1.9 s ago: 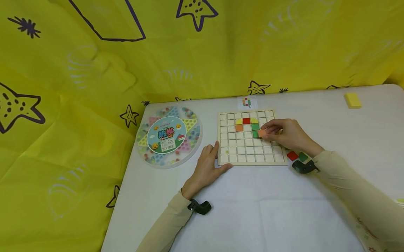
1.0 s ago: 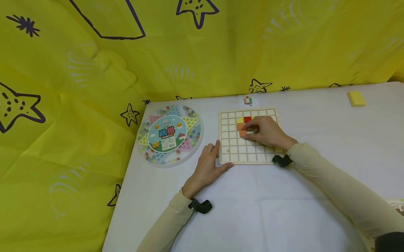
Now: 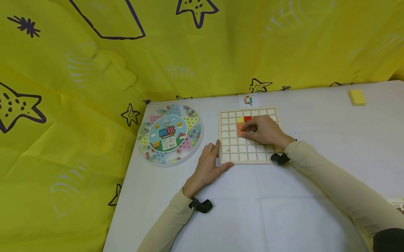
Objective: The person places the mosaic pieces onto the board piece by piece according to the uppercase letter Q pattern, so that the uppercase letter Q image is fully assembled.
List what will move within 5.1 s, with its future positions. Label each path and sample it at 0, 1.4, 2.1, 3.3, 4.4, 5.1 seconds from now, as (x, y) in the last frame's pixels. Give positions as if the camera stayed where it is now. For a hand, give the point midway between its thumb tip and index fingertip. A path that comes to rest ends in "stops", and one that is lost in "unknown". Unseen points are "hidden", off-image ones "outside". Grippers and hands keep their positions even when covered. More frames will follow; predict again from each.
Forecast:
green quarter-circle mosaic piece: (291, 144) (291, 144) (291, 144) (291, 132) (272, 132) (254, 137)
right hand: (246, 133) (282, 134) (293, 143) (292, 132) (275, 134) (257, 139)

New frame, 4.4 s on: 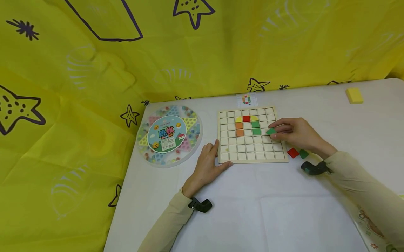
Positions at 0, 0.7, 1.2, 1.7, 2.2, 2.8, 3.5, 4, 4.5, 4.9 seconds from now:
green quarter-circle mosaic piece: (271, 132) (252, 137) (244, 138) (241, 139) stops
right hand: (273, 133) (256, 139) (248, 141) (244, 142) (245, 142) (245, 141) (251, 138) (274, 136) (294, 147) (299, 153)

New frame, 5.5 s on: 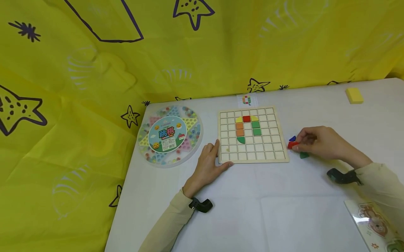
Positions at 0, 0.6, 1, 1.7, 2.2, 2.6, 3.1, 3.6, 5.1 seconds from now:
red square mosaic piece: (293, 145) (278, 136) (266, 135) (253, 139) (250, 139) stops
green quarter-circle mosaic piece: (304, 155) (304, 155) (304, 155) (304, 155) (304, 155) (304, 155) (304, 155) (304, 155) (298, 140)
right hand: (299, 147) (281, 137) (269, 136) (258, 141) (256, 141) (255, 140) (258, 141) (292, 145) (296, 144)

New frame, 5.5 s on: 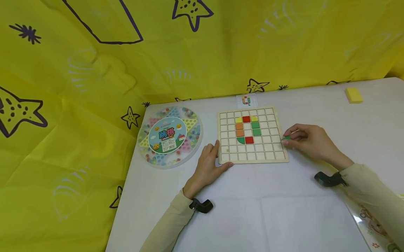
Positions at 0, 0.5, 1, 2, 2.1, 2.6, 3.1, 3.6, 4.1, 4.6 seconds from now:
green quarter-circle mosaic piece: (287, 138) (276, 136) (267, 136) (258, 139) stops
right hand: (288, 141) (279, 137) (271, 137) (262, 140) (262, 140) (262, 139) (285, 133) (298, 139) (296, 141) (290, 139)

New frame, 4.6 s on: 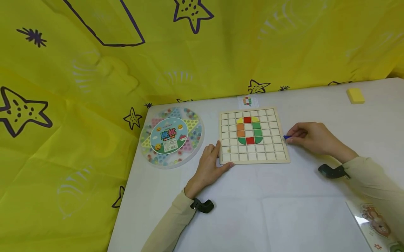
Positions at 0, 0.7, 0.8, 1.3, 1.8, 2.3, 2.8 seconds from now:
blue semicircle mosaic piece: (287, 137) (268, 141) (266, 142) (261, 147) (259, 149) (258, 148) hidden
right hand: (290, 139) (273, 145) (272, 145) (267, 150) stops

